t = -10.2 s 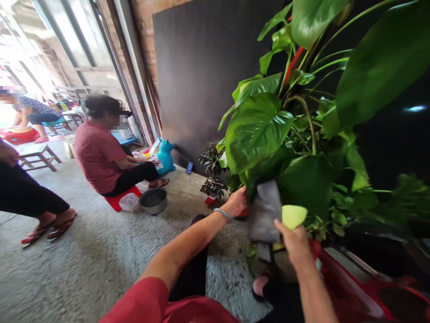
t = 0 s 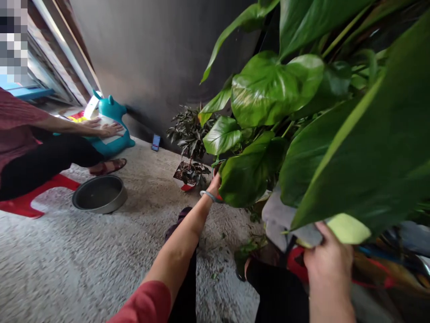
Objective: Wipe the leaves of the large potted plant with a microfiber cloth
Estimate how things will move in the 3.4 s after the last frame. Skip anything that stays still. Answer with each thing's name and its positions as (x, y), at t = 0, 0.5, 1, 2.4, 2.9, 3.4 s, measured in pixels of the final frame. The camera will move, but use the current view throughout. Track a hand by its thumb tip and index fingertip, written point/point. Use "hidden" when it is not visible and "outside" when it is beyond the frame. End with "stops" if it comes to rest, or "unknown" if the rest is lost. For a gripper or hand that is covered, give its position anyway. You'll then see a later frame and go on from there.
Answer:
gray and yellow microfiber cloth: (302, 224) (260, 255) (245, 261) (312, 251) (260, 321) (274, 287)
right hand: (302, 214)/(303, 209) (266, 242)/(269, 241) (253, 254)/(254, 254) (317, 255)/(317, 247) (271, 317)/(270, 310) (287, 287)/(287, 285)

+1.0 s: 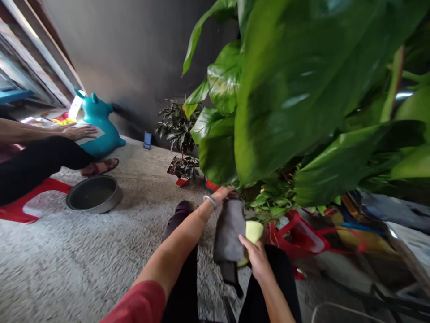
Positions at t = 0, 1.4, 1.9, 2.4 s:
gray and yellow microfiber cloth: (234, 239) (289, 222) (247, 285) (260, 257)
right hand: (240, 231)/(242, 233) (291, 223)/(294, 219) (256, 280)/(256, 276) (269, 254)/(271, 255)

